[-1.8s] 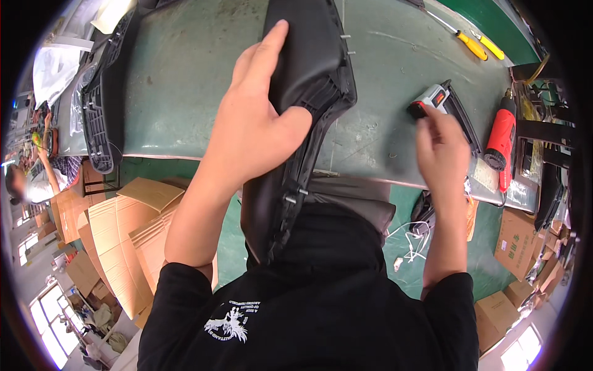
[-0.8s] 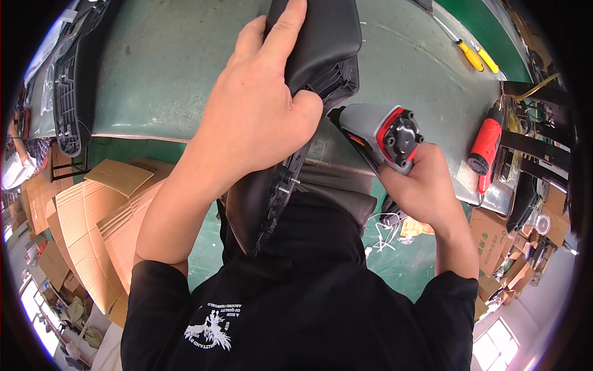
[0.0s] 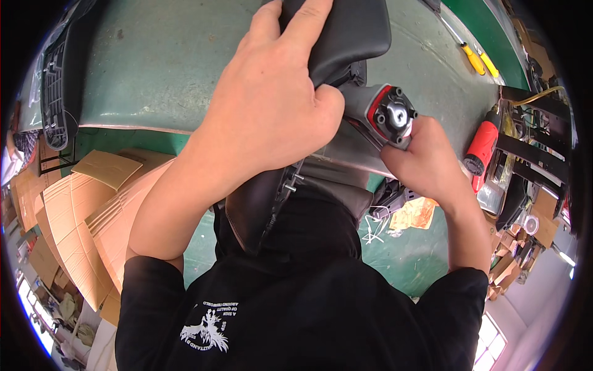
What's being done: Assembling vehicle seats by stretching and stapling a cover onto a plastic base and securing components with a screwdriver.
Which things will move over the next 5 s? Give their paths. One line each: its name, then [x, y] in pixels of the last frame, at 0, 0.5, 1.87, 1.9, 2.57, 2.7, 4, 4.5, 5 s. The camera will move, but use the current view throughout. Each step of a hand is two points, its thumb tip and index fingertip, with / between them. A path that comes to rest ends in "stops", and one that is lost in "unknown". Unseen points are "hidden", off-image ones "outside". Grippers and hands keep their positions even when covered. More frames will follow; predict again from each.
black padded vehicle seat: [324, 74] [331, 74] [336, 80] [335, 81] [334, 81] [333, 79] [326, 77] [328, 79] [310, 82]
gray and red pneumatic staple gun: [380, 116] [380, 117] [441, 147] [438, 147] [411, 140] [406, 131] [410, 122] [396, 110] [445, 131]
left hand: [320, 78]/outside [321, 73]/outside [315, 89]/outside [321, 91]/outside [350, 99]/[429, 17] [337, 88]/outside [319, 85]/outside [304, 84]/[338, 7] [277, 78]/outside
right hand: [390, 152]/[389, 143] [387, 149]/[387, 140] [426, 171]/[427, 165] [423, 171]/[424, 168] [393, 164]/[396, 155] [388, 157]/[389, 149] [400, 150]/[399, 141] [389, 142]/[391, 135] [427, 147]/[433, 134]

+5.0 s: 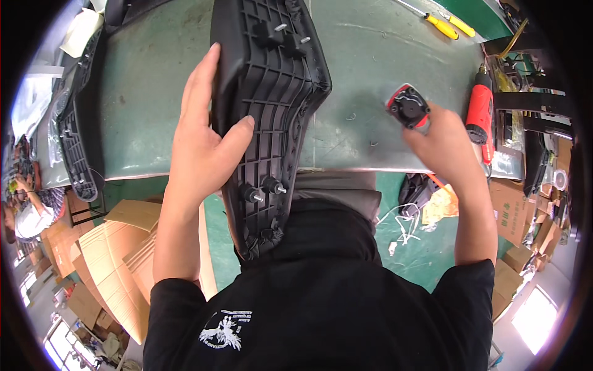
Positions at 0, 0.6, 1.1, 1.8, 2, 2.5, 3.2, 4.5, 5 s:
black padded vehicle seat: [269, 111] [234, 101] [275, 97] [258, 107] [259, 100] [262, 96] [235, 88] [262, 84] [277, 79]
gray and red pneumatic staple gun: [410, 109] [451, 101] [451, 101] [451, 101] [451, 101] [451, 101] [451, 101] [428, 97] [350, 128]
left hand: [242, 117]/[217, 49] [166, 73]/[197, 71] [251, 80]/[212, 49] [204, 117]/[209, 94] [210, 124]/[209, 95] [210, 131]/[206, 97] [217, 128]/[226, 107] [267, 86]/[254, 30] [294, 88]/[248, 51]
right hand: [409, 132]/[413, 117] [395, 103]/[404, 85] [338, 88]/[323, 87] [302, 119]/[308, 83] [302, 145]/[328, 86] [317, 163]/[347, 92] [332, 48]/[278, 22] [428, 119]/[432, 92] [360, 158]/[357, 156]

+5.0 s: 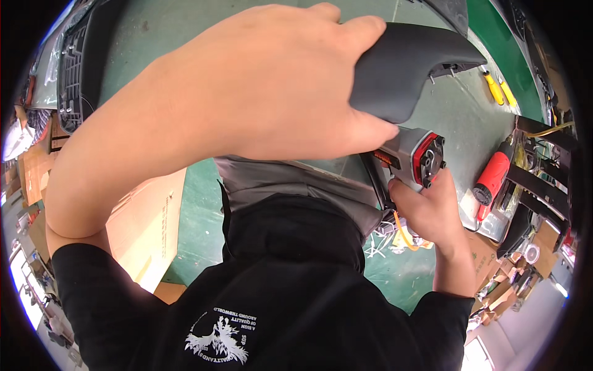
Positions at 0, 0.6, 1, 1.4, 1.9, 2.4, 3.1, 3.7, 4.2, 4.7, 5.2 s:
black padded vehicle seat: [375, 83] [382, 63] [366, 75] [367, 78] [381, 91] [362, 88] [310, 58] [377, 87] [343, 81] [297, 63] [267, 56]
gray and red pneumatic staple gun: [406, 160] [420, 162] [400, 147] [391, 185] [393, 178] [382, 162] [452, 159] stops
left hand: [402, 111]/[346, 32] [357, 121]/[338, 58] [361, 110]/[341, 41] [365, 124]/[345, 66] [379, 133]/[347, 43] [370, 128]/[351, 28] [320, 13]/outside [296, 82]/[294, 44] [243, 100]/[261, 65] [199, 57]/[229, 42] [201, 37]/[211, 13]
right hand: [394, 185]/[392, 182] [392, 182]/[388, 173] [394, 177]/[395, 171] [382, 214]/[380, 202] [375, 201]/[373, 194] [376, 195]/[377, 189] [423, 166]/[439, 156] [427, 149]/[422, 111] [409, 153]/[415, 99] [318, 185]/[391, 114] [299, 191]/[360, 120]

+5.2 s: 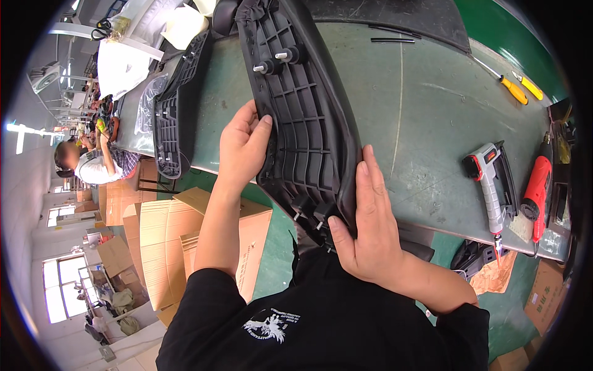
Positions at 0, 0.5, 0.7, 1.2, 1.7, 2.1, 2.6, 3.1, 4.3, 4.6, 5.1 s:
black padded vehicle seat: [306, 130] [309, 132] [311, 128] [299, 137] [364, 125] [381, 142] [376, 144] [366, 144] [382, 145] [384, 140] [383, 130]
gray and red pneumatic staple gun: [491, 183] [491, 183] [491, 183] [491, 183] [491, 183] [491, 169] [446, 199] [424, 179] [447, 216] [437, 208] [427, 177]
left hand: [266, 118]/[269, 100] [270, 134]/[267, 98] [272, 130]/[269, 98] [196, 112]/[185, 97] [302, 152]/[332, 95] [324, 166]/[363, 109] [323, 169]/[367, 119] [326, 170]/[366, 121] [330, 173]/[368, 120] [326, 182]/[367, 127] [329, 182]/[371, 127]
right hand: [335, 219]/[358, 162] [337, 217]/[363, 158] [340, 212]/[367, 155] [411, 159]/[352, 126] [477, 130]/[465, 103] [487, 195]/[498, 163] [445, 218]/[445, 207] [427, 203]/[429, 201] [441, 241]/[439, 238] [434, 232]/[432, 224] [431, 206]/[435, 205]

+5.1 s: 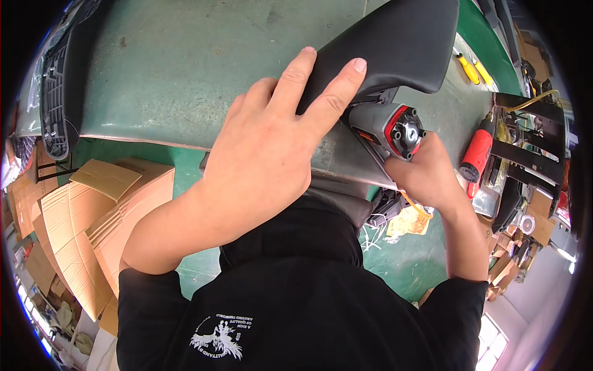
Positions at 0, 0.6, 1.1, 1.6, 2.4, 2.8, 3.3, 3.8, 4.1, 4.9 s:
black padded vehicle seat: [371, 74] [368, 72] [356, 68] [359, 83] [351, 86] [343, 75] [347, 88] [347, 88] [351, 82] [312, 71]
gray and red pneumatic staple gun: [387, 133] [391, 132] [381, 116] [412, 176] [364, 146] [358, 120] [373, 170] [346, 149] [339, 139] [447, 141]
left hand: [275, 135]/[355, 67] [275, 134]/[352, 67] [271, 128]/[346, 55] [277, 121]/[351, 54] [269, 126]/[339, 54] [276, 121]/[338, 53] [276, 119]/[353, 53] [276, 123]/[349, 59] [277, 122]/[351, 55] [231, 97]/[256, 24]
right hand: [393, 165]/[395, 164] [401, 163]/[394, 156] [391, 152]/[392, 149] [413, 206]/[410, 200] [374, 178]/[370, 166] [375, 162]/[377, 163] [383, 202]/[381, 192] [363, 179]/[358, 174] [366, 175]/[358, 168] [406, 150]/[415, 128]

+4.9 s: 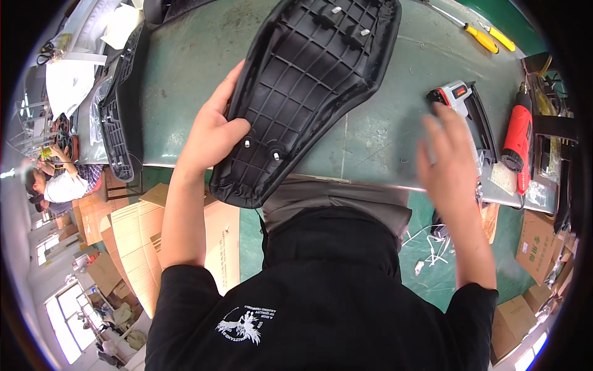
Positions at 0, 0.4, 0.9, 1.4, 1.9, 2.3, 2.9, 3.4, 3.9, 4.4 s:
black padded vehicle seat: [306, 88] [302, 79] [295, 83] [280, 93] [271, 118] [209, 134] [213, 136] [158, 105] [139, 106] [132, 93]
left hand: [242, 125]/[247, 63] [241, 121]/[244, 64] [244, 131]/[263, 109] [247, 181]/[275, 144] [280, 193]/[297, 179] [206, 205]/[213, 157] [221, 188]/[212, 164] [175, 161]/[145, 136] [161, 140]/[149, 119] [157, 113]/[137, 103]
right hand: [426, 145]/[426, 119] [311, 175]/[301, 139] [305, 203]/[290, 163] [368, 120]/[373, 85] [306, 129]/[318, 108] [260, 167]/[288, 103] [246, 191]/[251, 158] [236, 186]/[232, 160] [319, 170]/[311, 151] [406, 125]/[407, 108]

